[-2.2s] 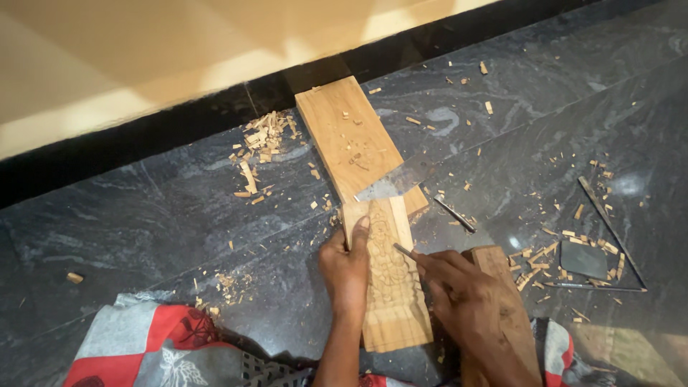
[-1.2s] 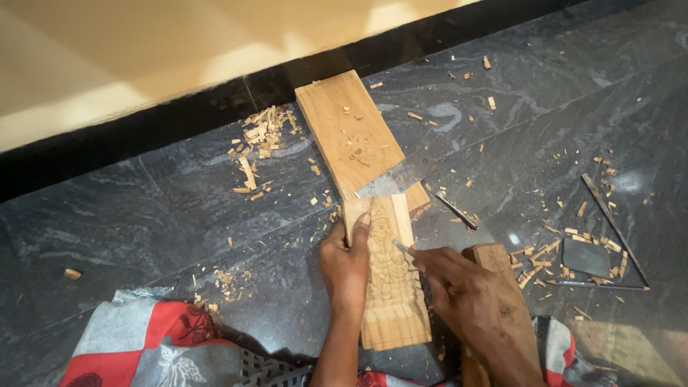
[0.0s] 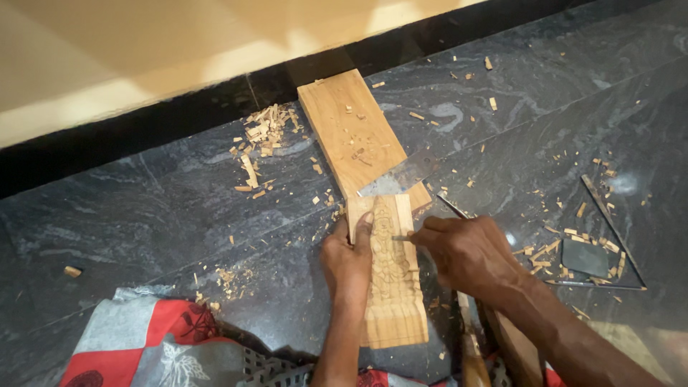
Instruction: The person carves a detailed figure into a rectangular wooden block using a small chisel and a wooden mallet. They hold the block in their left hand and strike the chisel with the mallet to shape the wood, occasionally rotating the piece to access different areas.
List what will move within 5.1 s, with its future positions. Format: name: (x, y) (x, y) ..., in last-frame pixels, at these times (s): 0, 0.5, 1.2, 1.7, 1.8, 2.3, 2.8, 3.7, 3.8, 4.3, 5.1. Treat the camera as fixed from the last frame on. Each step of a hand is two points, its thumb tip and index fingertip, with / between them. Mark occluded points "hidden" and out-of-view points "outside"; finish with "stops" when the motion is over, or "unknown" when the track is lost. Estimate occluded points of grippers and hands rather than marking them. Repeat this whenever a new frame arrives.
small metal chisel: (404, 239) (407, 248) (404, 248) (404, 245) (406, 252) (404, 253) (422, 239) (406, 250) (407, 249) (404, 247) (404, 244)
right hand: (436, 244)/(411, 241) (431, 272)/(421, 252) (429, 268)/(410, 249) (434, 273)/(411, 247) (438, 286)/(417, 253) (429, 278)/(415, 255) (442, 270)/(429, 245) (422, 276)/(413, 255) (421, 277)/(413, 256) (421, 274)/(410, 254) (429, 262)/(414, 248)

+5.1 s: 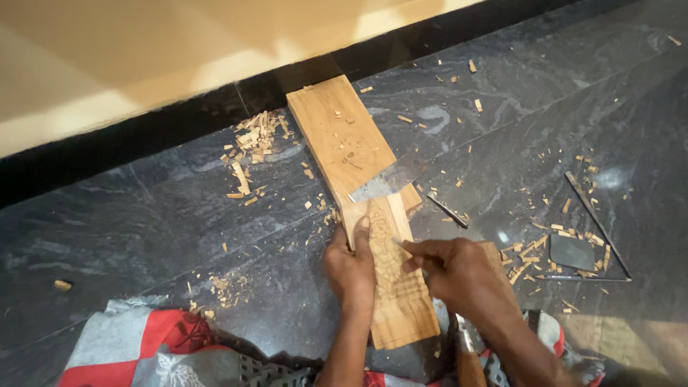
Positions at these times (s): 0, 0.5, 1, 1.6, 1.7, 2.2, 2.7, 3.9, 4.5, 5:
right hand: (423, 259)/(408, 246) (427, 226)/(408, 232) (421, 268)/(427, 253) (424, 268)/(412, 250) (423, 268)/(410, 249) (417, 271)/(408, 250) (420, 270)/(408, 251) (432, 269)/(412, 248) (430, 263)/(413, 241) (432, 243)/(408, 237)

